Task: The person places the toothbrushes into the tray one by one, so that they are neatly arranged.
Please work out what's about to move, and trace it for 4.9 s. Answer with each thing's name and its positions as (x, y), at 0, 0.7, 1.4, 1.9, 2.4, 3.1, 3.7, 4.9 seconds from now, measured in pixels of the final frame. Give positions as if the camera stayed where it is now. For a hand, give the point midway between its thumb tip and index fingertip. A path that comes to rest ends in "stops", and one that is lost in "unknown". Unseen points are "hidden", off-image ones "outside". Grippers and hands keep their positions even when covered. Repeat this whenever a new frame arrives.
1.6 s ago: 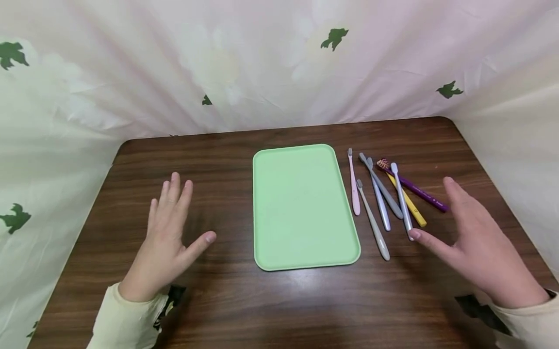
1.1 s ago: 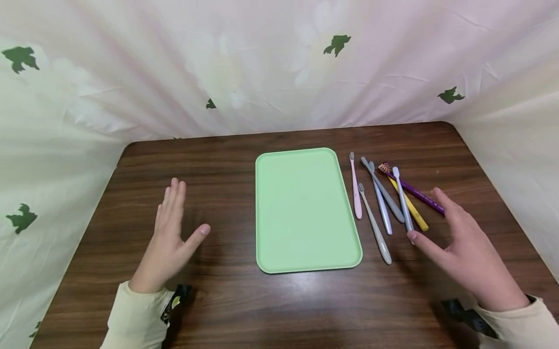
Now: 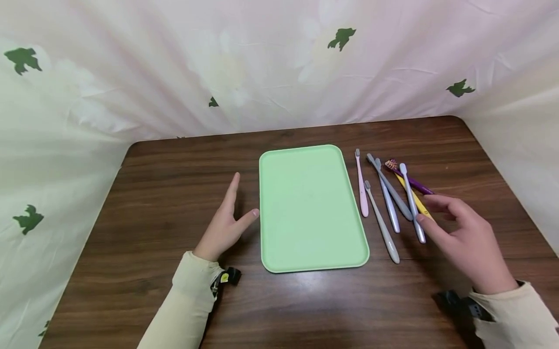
left hand: (250, 191) (266, 198) (268, 202) unknown
right hand: (429, 209) (420, 214) (423, 216) (448, 206) (435, 197) (391, 202) (394, 188) (391, 184)

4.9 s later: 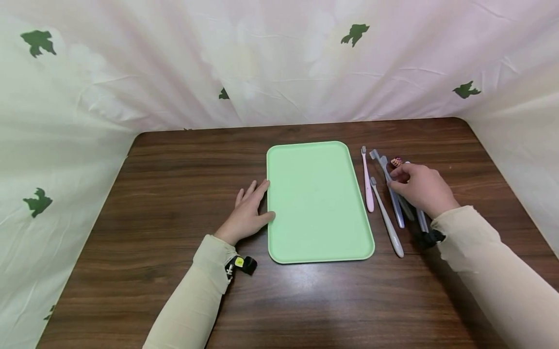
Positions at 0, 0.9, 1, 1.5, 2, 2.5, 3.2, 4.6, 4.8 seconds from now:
dark gray toothbrush: (391, 184) (377, 189) (373, 188) (355, 189) (329, 194) (307, 197) (290, 197) (278, 196) (278, 196)
right hand: (397, 181) (381, 184) (378, 184) (359, 185) (334, 189) (313, 194) (295, 194) (287, 194) (292, 197)

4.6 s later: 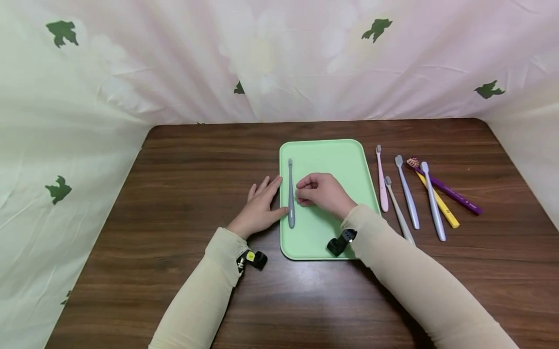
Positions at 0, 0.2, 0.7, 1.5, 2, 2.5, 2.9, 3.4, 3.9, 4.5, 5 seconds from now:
right hand: (301, 191) (305, 194) (328, 196) (378, 188) (393, 186) (402, 193) (405, 205) (411, 222) (411, 233) (406, 235) (401, 232)

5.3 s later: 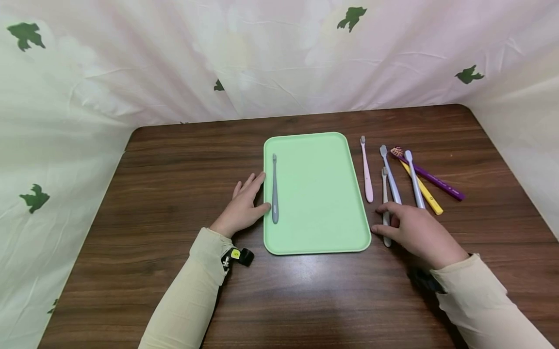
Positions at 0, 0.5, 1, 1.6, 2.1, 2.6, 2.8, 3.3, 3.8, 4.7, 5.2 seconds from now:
light gray toothbrush: (385, 207) (384, 206) (382, 207) (385, 206) (380, 201) (367, 197) (360, 195) (338, 194) (321, 195) (298, 204) (300, 205)
right hand: (382, 221) (384, 219) (382, 220) (388, 220) (383, 214) (370, 210) (363, 209) (344, 206) (330, 206) (314, 210) (310, 213)

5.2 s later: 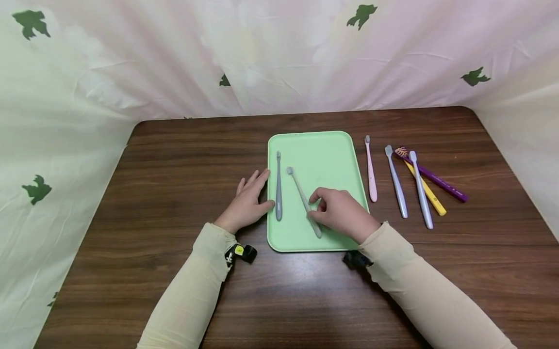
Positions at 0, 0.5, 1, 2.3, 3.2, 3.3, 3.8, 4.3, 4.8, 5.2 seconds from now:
light gray toothbrush: (305, 203) (307, 201) (301, 200) (291, 186) (285, 186) (285, 186) (284, 186) (285, 191) stops
right hand: (315, 211) (315, 215) (310, 213) (296, 198) (289, 198) (288, 198) (291, 199) (304, 196) (315, 199) (330, 204)

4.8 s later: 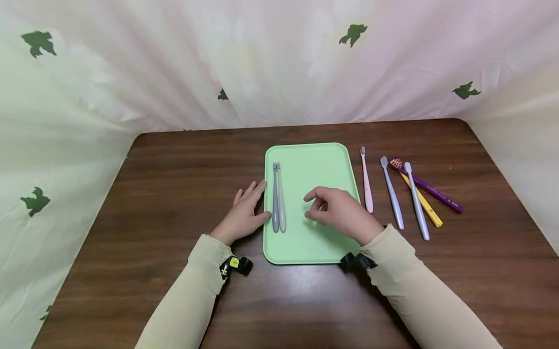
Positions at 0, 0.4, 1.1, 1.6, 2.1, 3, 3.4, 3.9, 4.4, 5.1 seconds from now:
pale lavender-blue toothbrush: (417, 201) (417, 201) (417, 201) (417, 201) (417, 201) (417, 205) (414, 205) (415, 201) (407, 194) (380, 198)
right hand: (311, 209) (326, 214) (362, 213) (385, 203) (409, 199) (421, 207) (419, 208) (421, 202) (415, 195) (388, 198)

